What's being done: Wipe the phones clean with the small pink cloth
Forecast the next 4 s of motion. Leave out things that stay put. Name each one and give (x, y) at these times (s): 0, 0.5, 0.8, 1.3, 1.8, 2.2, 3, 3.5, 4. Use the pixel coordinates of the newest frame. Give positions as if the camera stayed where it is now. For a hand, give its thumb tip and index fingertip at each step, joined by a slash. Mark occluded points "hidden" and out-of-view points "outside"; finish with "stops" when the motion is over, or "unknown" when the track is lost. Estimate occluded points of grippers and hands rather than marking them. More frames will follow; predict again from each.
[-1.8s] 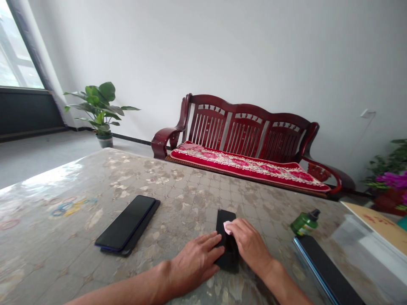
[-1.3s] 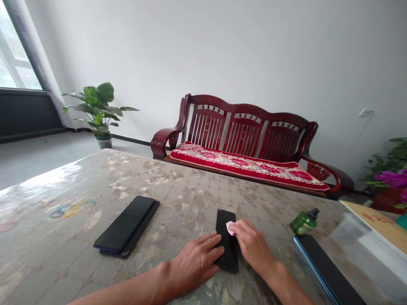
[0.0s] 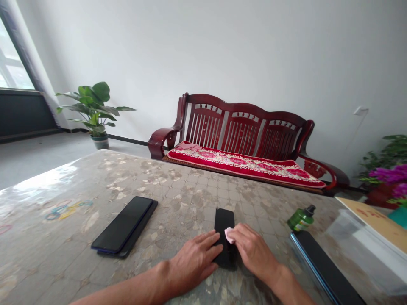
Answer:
small pink cloth: (229, 235) (224, 219) (220, 223) (218, 220) (216, 214) (216, 208) (218, 218) (221, 214) (224, 215)
right hand: (236, 237)/(228, 241) (229, 221)/(222, 225) (225, 225)/(218, 228) (222, 222)/(215, 225) (222, 216)/(215, 221) (220, 210)/(214, 213) (223, 219)/(216, 222) (226, 216)/(219, 217) (230, 220)/(221, 217)

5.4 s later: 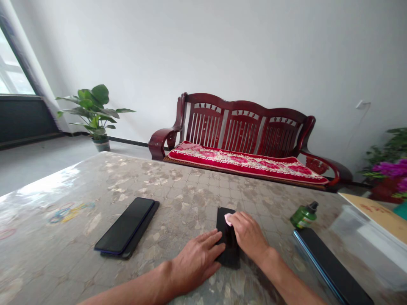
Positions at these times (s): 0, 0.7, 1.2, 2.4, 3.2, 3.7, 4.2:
small pink cloth: (228, 219) (223, 220) (224, 219) (226, 232) (227, 231) (231, 227) (233, 221)
rose-gold smartphone: (228, 237) (227, 237) (228, 237) (227, 237) (224, 237) (222, 232) (218, 228)
left hand: (217, 267)/(227, 249) (219, 269)/(227, 251) (219, 270)/(227, 250) (206, 233)/(223, 227) (212, 224)/(229, 214) (211, 245)/(209, 221) (208, 241)/(210, 221)
right hand: (234, 222)/(226, 224) (230, 222)/(221, 221) (230, 220)/(222, 221) (231, 236)/(225, 240) (231, 235)/(226, 237) (238, 230)/(231, 233) (238, 225)/(231, 225)

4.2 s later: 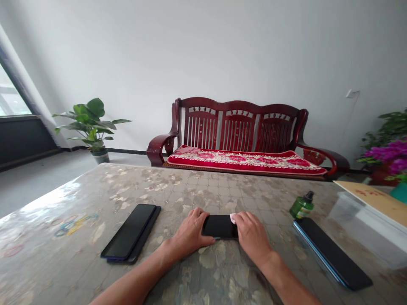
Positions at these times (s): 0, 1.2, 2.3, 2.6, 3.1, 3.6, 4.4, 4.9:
small pink cloth: (233, 218) (234, 212) (237, 214) (235, 221) (221, 223) (220, 224) (234, 211) (233, 215)
rose-gold smartphone: (219, 226) (219, 219) stops
left hand: (211, 240)/(211, 220) (211, 230)/(210, 211) stops
right hand: (239, 221)/(232, 222) (239, 215)/(231, 214) (243, 217)/(235, 218) (242, 224)/(234, 225) (227, 227)/(219, 228) (226, 228)/(218, 226) (239, 214)/(231, 214) (238, 219)/(231, 220)

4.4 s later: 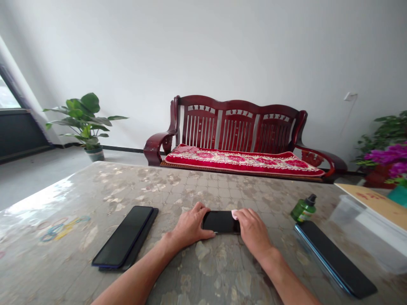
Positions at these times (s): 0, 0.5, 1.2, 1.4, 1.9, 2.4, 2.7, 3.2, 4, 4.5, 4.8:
small pink cloth: (235, 214) (234, 219) (243, 211) (240, 211) (217, 214) (232, 204) (219, 208) (224, 205) (245, 206) stops
rose-gold smartphone: (222, 222) (221, 222) (225, 217) (222, 217) (221, 215) (220, 214) (220, 212) (216, 213) (219, 211) (221, 212) (224, 214)
left hand: (212, 233)/(210, 214) (211, 233)/(211, 215) (211, 223)/(208, 221) (210, 221)/(206, 223) (208, 222)/(205, 225) (207, 219)/(204, 222) (207, 219)/(204, 222) (205, 218)/(203, 221) (206, 218)/(203, 220) (210, 220)/(210, 221) (213, 224)/(218, 213)
right hand: (240, 217)/(232, 217) (239, 223)/(232, 223) (250, 213)/(241, 211) (245, 216)/(236, 212) (220, 219)/(213, 214) (236, 207)/(228, 204) (224, 212)/(216, 208) (231, 207)/(222, 205) (245, 203)/(240, 205) (243, 204)/(238, 203) (243, 204)/(237, 203)

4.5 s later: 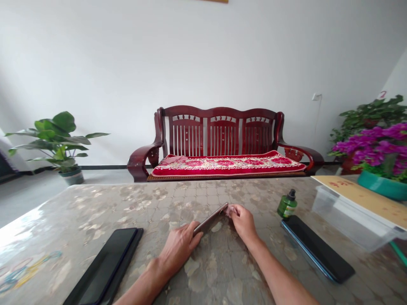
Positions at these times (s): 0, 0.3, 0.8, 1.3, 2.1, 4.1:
small pink cloth: (231, 210) (231, 210) (226, 211) (220, 213) (214, 216) (213, 228)
rose-gold smartphone: (209, 221) (212, 222) (209, 231) (219, 242) (218, 242) (215, 244)
left hand: (199, 232)/(199, 232) (202, 236)/(206, 222) (203, 244)/(204, 222) (212, 277)/(219, 254) (214, 271)/(221, 254) (212, 271)/(217, 262)
right hand: (231, 209)/(226, 209) (231, 209)/(226, 209) (227, 212)/(223, 211) (224, 216)/(217, 215) (217, 219)/(211, 220) (217, 230)/(212, 235)

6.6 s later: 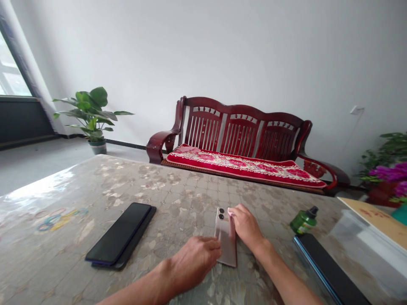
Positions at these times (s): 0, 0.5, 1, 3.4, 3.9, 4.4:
small pink cloth: (230, 211) (228, 219) (223, 228) (230, 230) (231, 230) (224, 229)
right hand: (233, 214)/(227, 217) (231, 221)/(225, 224) (228, 229)/(223, 234) (235, 232)/(227, 237) (236, 233)/(228, 237) (228, 231)/(223, 238)

